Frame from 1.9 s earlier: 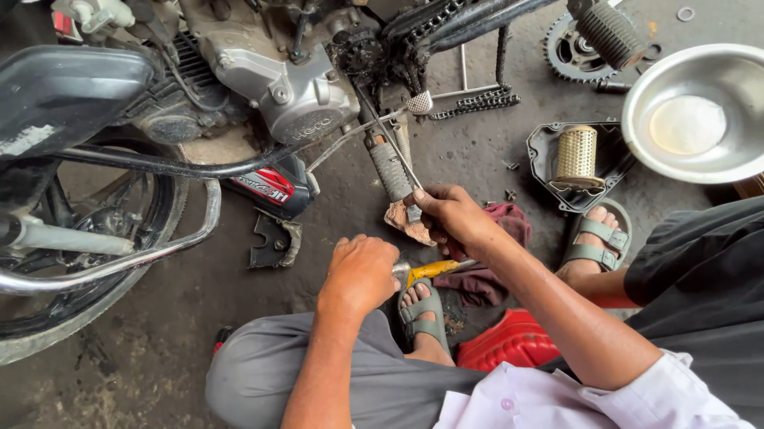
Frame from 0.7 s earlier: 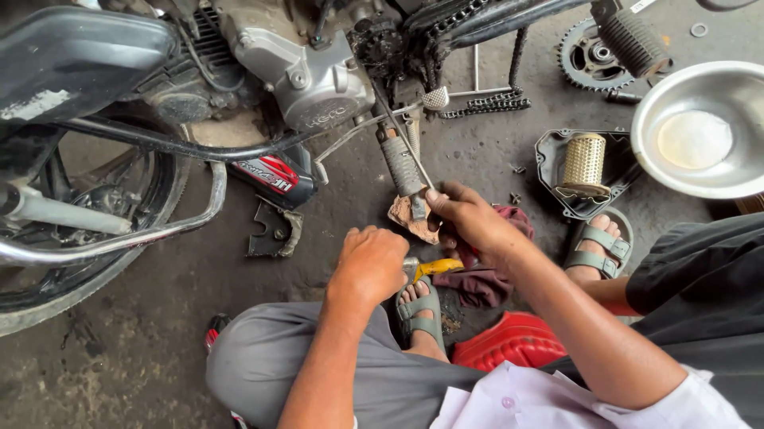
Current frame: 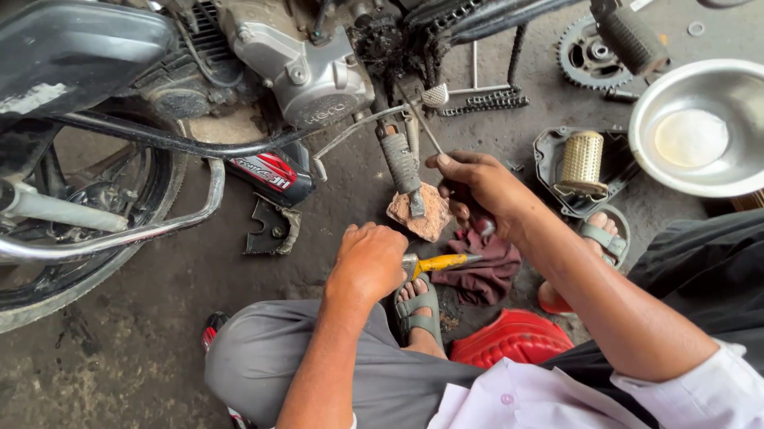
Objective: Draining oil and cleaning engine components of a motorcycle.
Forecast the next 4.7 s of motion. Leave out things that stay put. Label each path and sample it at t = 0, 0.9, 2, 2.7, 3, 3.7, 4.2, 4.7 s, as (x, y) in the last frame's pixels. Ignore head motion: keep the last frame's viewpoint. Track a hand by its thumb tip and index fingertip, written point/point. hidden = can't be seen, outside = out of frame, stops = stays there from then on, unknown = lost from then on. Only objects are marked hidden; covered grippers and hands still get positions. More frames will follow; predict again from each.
long screwdriver with red handle: (438, 151) (420, 170) (424, 157) (417, 164) (416, 158) (412, 161) (415, 151) (408, 150)
air blow gun with yellow nozzle: (429, 265) (421, 266) (423, 265) (422, 265) (423, 265) (407, 263) (397, 255) (393, 254)
left hand: (396, 269)/(394, 259) (398, 267)/(395, 255) (398, 269)/(395, 254) (397, 267)/(394, 255) (397, 265)/(395, 254) (387, 265)/(382, 254) (376, 265)/(366, 254) (375, 263)/(368, 253)
right hand: (441, 158)/(427, 167) (416, 184)/(407, 191) (418, 172)/(406, 175) (414, 174)/(400, 182) (410, 168)/(402, 175) (402, 171)/(399, 184) (412, 161)/(394, 167) (409, 156)/(388, 170)

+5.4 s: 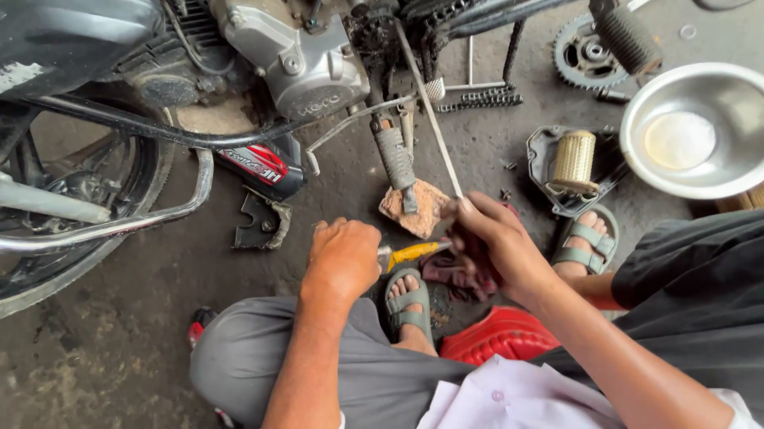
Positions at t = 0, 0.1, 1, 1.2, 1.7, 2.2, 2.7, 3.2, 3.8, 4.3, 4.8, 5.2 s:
long screwdriver with red handle: (449, 167) (461, 183) (459, 121) (456, 116) (451, 116) (455, 89) (461, 108) (465, 92) (448, 78) (441, 81) (467, 84) (490, 86)
right hand: (460, 207)/(446, 217) (469, 219)/(457, 221) (482, 151)/(472, 130) (478, 141)/(474, 127) (469, 134)/(463, 122) (490, 103)/(491, 111) (495, 127)/(493, 128) (509, 106)/(513, 110) (500, 78)/(501, 90) (487, 73)/(494, 84) (485, 92)/(493, 95) (477, 112)/(491, 116)

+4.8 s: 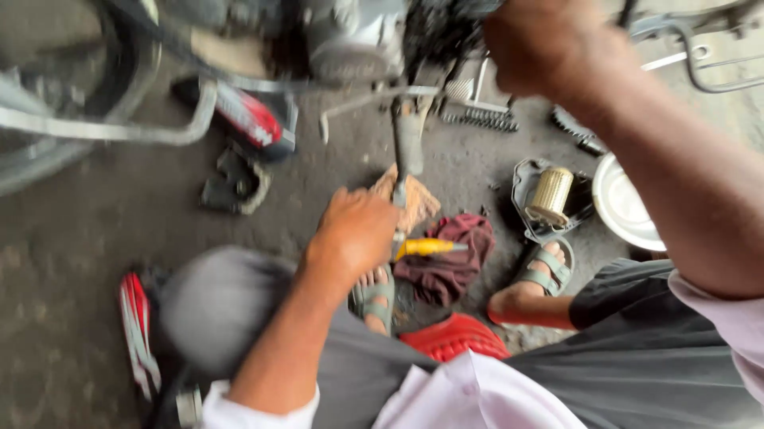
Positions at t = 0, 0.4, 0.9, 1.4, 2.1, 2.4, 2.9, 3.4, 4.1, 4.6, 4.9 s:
long screwdriver with red handle: (521, 78) (543, 86) (572, 97) (522, 48) (515, 49) (536, 25) (524, 90) (544, 81) (523, 132) (537, 129) (554, 129)
air blow gun with yellow nozzle: (413, 247) (413, 241) (410, 237) (407, 241) (410, 247) (411, 246) (407, 243) (416, 244) (424, 240) (440, 235) (445, 240)
left hand: (380, 228)/(385, 227) (378, 224)/(383, 219) (373, 224)/(379, 219) (375, 228)/(378, 226) (388, 222)/(387, 226) (392, 225)/(387, 227) (385, 219)/(385, 220) (390, 220)/(386, 222) (403, 208)/(399, 211) (407, 234)/(405, 224) (412, 237)/(409, 225)
right hand: (541, 90)/(546, 96) (524, 109)/(535, 116) (599, 128)/(593, 107) (565, 49)/(569, 54) (558, 47)/(557, 25) (578, 35)/(582, 29) (570, 122)/(539, 96) (583, 109)/(577, 98) (539, 162)/(542, 149) (541, 163)/(543, 135) (568, 163)/(561, 133)

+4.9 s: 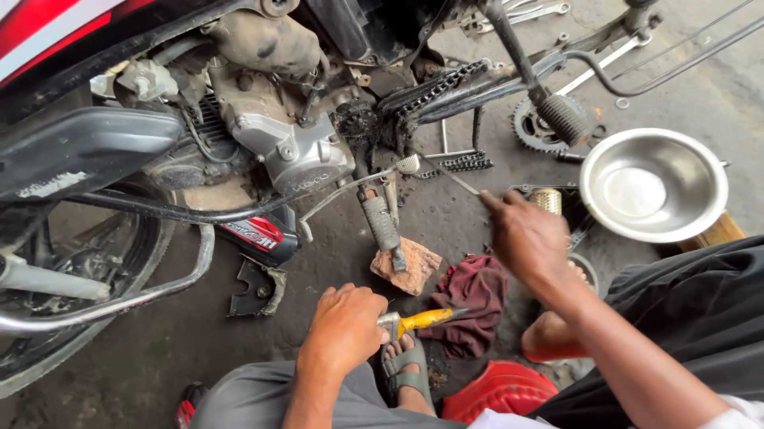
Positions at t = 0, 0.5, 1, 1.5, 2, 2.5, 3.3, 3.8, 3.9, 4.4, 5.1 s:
long screwdriver with red handle: (475, 192) (465, 191) (471, 206) (496, 194) (479, 165) (468, 170) (490, 176) (481, 163) (475, 159) (478, 153) (468, 131)
air blow gun with yellow nozzle: (412, 322) (418, 321) (413, 316) (417, 314) (431, 320) (426, 322) (427, 321) (429, 321) (429, 325) (425, 323) (421, 321)
left hand: (381, 329)/(376, 319) (393, 335)/(388, 315) (391, 330)/(388, 308) (393, 328)/(389, 310) (401, 335)/(397, 316) (400, 335)/(392, 322) (400, 332)/(394, 319) (398, 328)/(394, 321) (398, 328)/(394, 320) stops
right hand: (498, 217)/(483, 192) (485, 228)/(473, 195) (481, 227)/(477, 209) (514, 222)/(507, 202) (500, 191)/(515, 192) (486, 196)/(476, 173) (515, 197)/(495, 174) (503, 178)/(495, 164) (495, 174)/(498, 166) (509, 171)/(500, 158) (516, 137)/(497, 123)

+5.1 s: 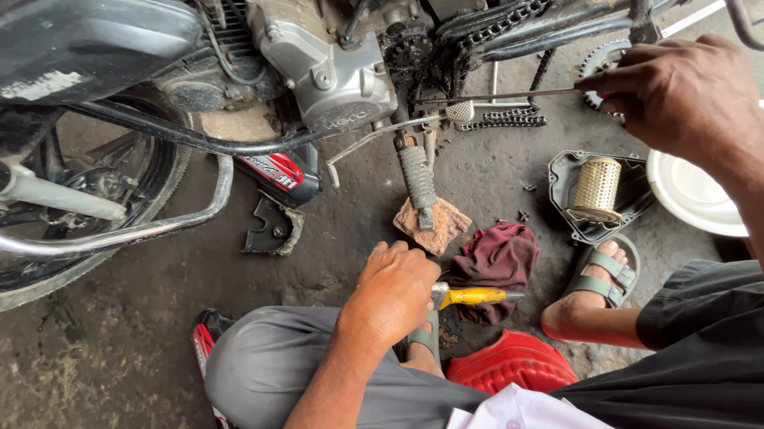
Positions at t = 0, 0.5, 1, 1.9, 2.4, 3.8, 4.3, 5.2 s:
long screwdriver with red handle: (552, 92) (557, 78) (560, 77) (547, 99) (523, 107) hidden hidden (519, 121)
right hand: (610, 106)/(590, 86) (606, 83)/(592, 71) (601, 89)/(593, 67) (593, 102)/(571, 97) (546, 130)/(569, 140) (508, 122)/(509, 128) (495, 107)/(503, 105) (540, 148)/(546, 140)

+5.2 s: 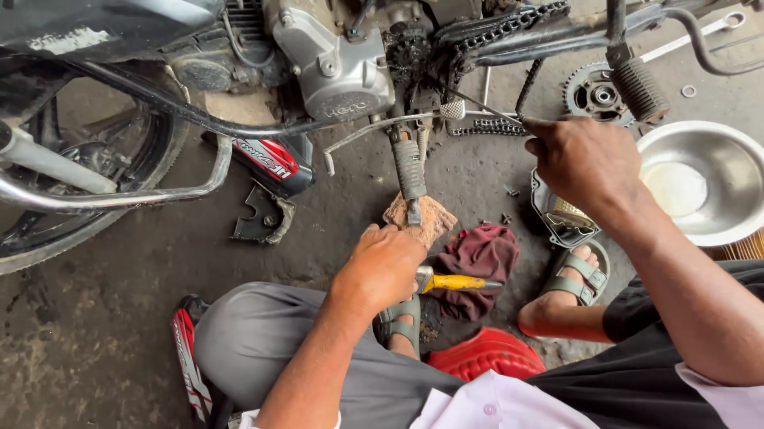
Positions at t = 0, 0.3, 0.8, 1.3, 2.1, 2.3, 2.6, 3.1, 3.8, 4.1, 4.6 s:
long screwdriver with red handle: (513, 119) (505, 104) (524, 118) (524, 122) (512, 101) (510, 105) (506, 114) (515, 121) (502, 125) (504, 129) (511, 124)
right hand: (532, 145)/(537, 139) (531, 122)/(530, 112) (546, 142)/(539, 120) (542, 151)/(538, 124) (551, 123)/(531, 101) (550, 125)/(526, 101) (558, 147)/(518, 112) (541, 149)/(530, 130) (537, 162)/(507, 124) (518, 158)/(507, 129) (515, 136)/(508, 119)

